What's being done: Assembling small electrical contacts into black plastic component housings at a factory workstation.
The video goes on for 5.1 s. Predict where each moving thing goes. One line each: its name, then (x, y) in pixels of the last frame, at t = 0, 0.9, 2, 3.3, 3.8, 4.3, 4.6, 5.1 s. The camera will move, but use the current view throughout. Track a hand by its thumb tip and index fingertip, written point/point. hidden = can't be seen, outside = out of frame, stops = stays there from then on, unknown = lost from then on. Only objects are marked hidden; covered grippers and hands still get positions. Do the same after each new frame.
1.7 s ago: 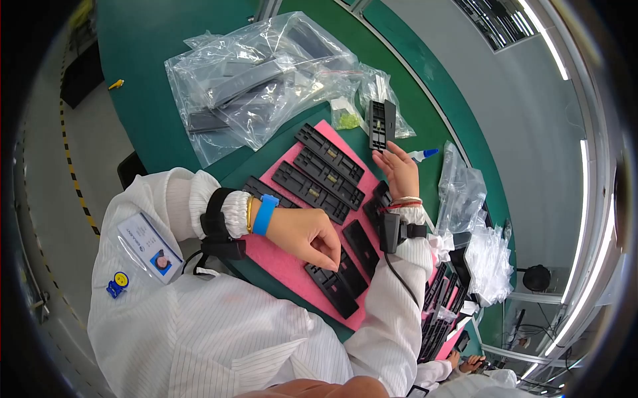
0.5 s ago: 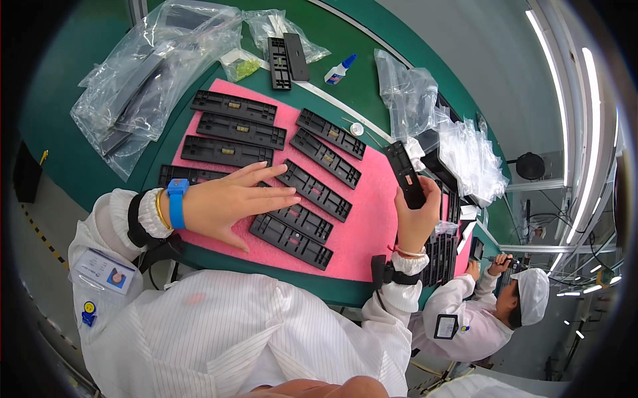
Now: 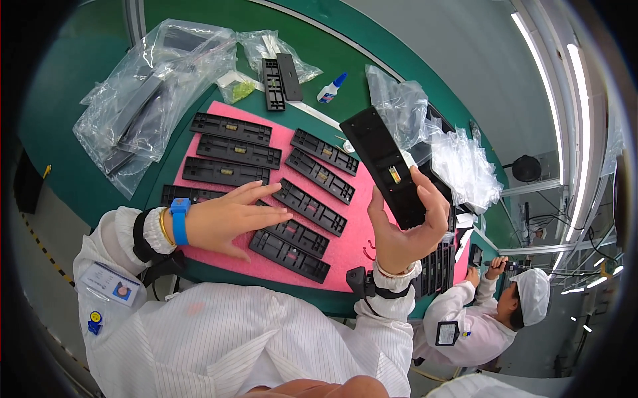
black plastic housing with yellow vial: (387, 169) (370, 141) (298, 175) (286, 179) (403, 86) (516, 195) (515, 137) (330, 177)
left hand: (246, 261)/(290, 217) (254, 258)/(294, 210) (263, 216)/(266, 209) (252, 208)/(257, 206) (253, 261)/(273, 242) (250, 263)/(269, 244) (252, 261)/(274, 241) (251, 274)/(278, 217)
right hand: (379, 186)/(422, 187) (327, 161)/(393, 125) (326, 142)/(341, 123) (329, 144)/(327, 125) (441, 120)/(436, 105) (521, 211)/(529, 210) (506, 191)/(521, 181) (366, 195)/(369, 187)

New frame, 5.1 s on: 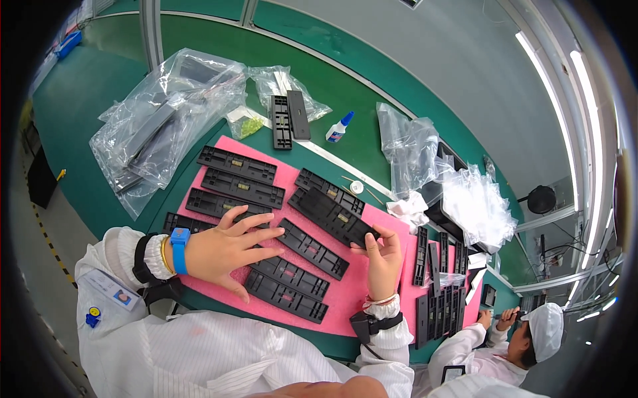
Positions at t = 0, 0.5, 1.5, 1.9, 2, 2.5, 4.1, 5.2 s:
black plastic housing with yellow vial: (334, 216) (327, 221) (312, 230) (314, 237) (310, 236) (316, 240) stops
small clear bag of yellow vials: (246, 123) (246, 123) (246, 123) (246, 123) (246, 123) (246, 123) (246, 123) (230, 106)
left hand: (246, 306)/(277, 253) (246, 299)/(275, 261) (241, 298)/(269, 267) (250, 300)/(276, 268) (250, 300)/(275, 268) (229, 288)/(250, 267) (222, 107)/(238, 80) (220, 76)/(220, 69)
right hand: (370, 235)/(374, 227) (357, 241)/(362, 234) (348, 245)/(350, 240) (353, 246)/(356, 244) (351, 243)/(355, 242) (353, 238)/(356, 238) (337, 237)/(339, 235) (346, 238)/(346, 236)

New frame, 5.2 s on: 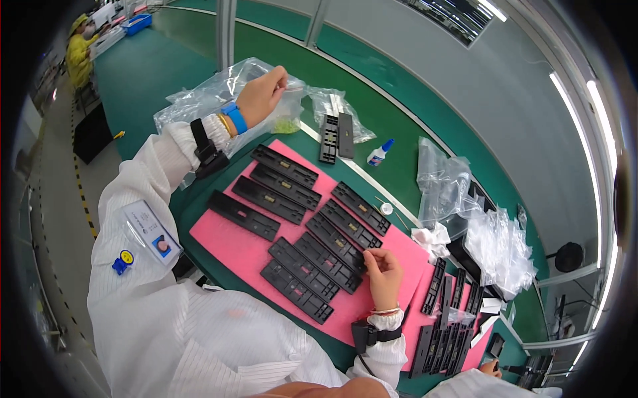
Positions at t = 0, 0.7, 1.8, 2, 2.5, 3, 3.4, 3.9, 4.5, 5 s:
small clear bag of yellow vials: (286, 115) (264, 209) (288, 250) (290, 237) (322, 211) (332, 229) (334, 231) (335, 217) (329, 229) (316, 227)
left hand: (281, 89)/(282, 83) (227, 166)/(220, 166) (259, 252)/(260, 245) (261, 249)/(259, 241) (296, 249)/(326, 159) (306, 234)/(336, 196) (307, 240)/(338, 169) (314, 177)/(343, 197) (315, 193)/(341, 205) (318, 185)/(335, 210)
right hand: (366, 254)/(367, 252) (372, 243)/(376, 236) (278, 267)/(298, 252) (280, 260)/(301, 244) (330, 225)/(327, 208) (382, 252)/(350, 231) (336, 258)/(349, 223) (323, 241)/(342, 208) (311, 245)/(331, 223) (297, 240)/(309, 223)

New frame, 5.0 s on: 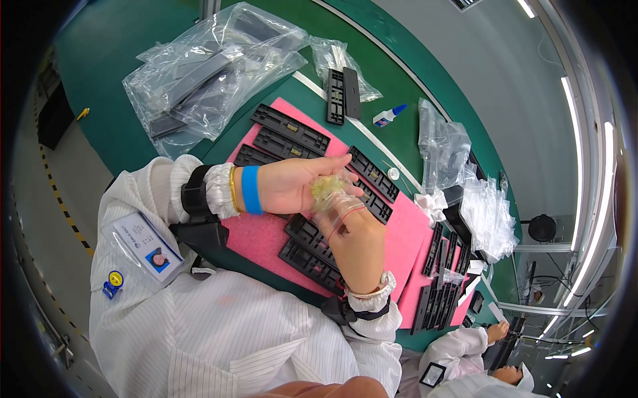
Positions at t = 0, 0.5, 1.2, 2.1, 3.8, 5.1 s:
small clear bag of yellow vials: (334, 199) (341, 195) (344, 163) (292, 75) (294, 83) (294, 83)
small yellow-green vial: hidden hidden hidden hidden (393, 247) (381, 253)
black plastic housing with empty slot: (311, 239) (311, 239) (311, 239) (311, 239) (331, 252) (312, 252)
left hand: (343, 157)/(357, 182) (349, 162)/(358, 188) (331, 131)/(350, 148) (275, 68)/(259, 53) (294, 260)/(322, 243) (333, 257)/(344, 240)
right hand: (319, 217)/(332, 198) (344, 204)/(347, 190) (415, 227)/(415, 221) (402, 236)/(400, 229) (394, 252)/(397, 250) (381, 259)/(386, 251)

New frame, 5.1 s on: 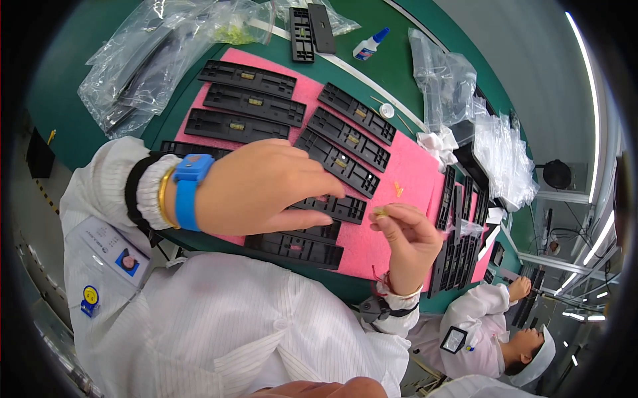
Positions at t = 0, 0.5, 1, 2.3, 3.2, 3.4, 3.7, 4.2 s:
small yellow-green vial: (379, 212) (349, 204) (346, 203) (391, 199) (379, 194) (381, 192) (382, 190) (346, 201)
left hand: (312, 225)/(325, 202) (338, 208)/(329, 210) (336, 204)/(334, 209) (289, 210)/(309, 196) (291, 210)/(312, 196) (290, 210)/(312, 196) (290, 210)/(313, 195) (304, 212)/(328, 178)
right hand: (380, 220)/(386, 209) (346, 213)/(354, 194) (338, 210)/(348, 195) (386, 207)/(395, 188) (377, 202)/(383, 180) (380, 201)/(385, 179) (379, 199)/(385, 177) (349, 207)/(353, 184)

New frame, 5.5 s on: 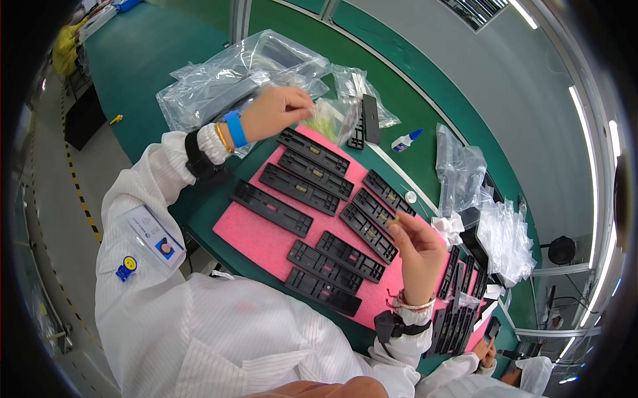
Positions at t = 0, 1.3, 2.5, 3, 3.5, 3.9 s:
small clear bag of yellow vials: (329, 119) (317, 111) (329, 122) stops
small yellow-green vial: (393, 222) (412, 265) (415, 269) (417, 262) (368, 255) (366, 256)
left hand: (309, 113)/(310, 111) (297, 99)/(311, 91) (345, 331)/(347, 336) (331, 273)/(344, 284) (358, 257)/(355, 250) (357, 255)/(353, 254)
right hand: (395, 228)/(398, 215) (412, 270)/(418, 260) (417, 273)/(420, 272) (417, 265)/(421, 262) (369, 265)/(393, 249) (365, 263)/(394, 240)

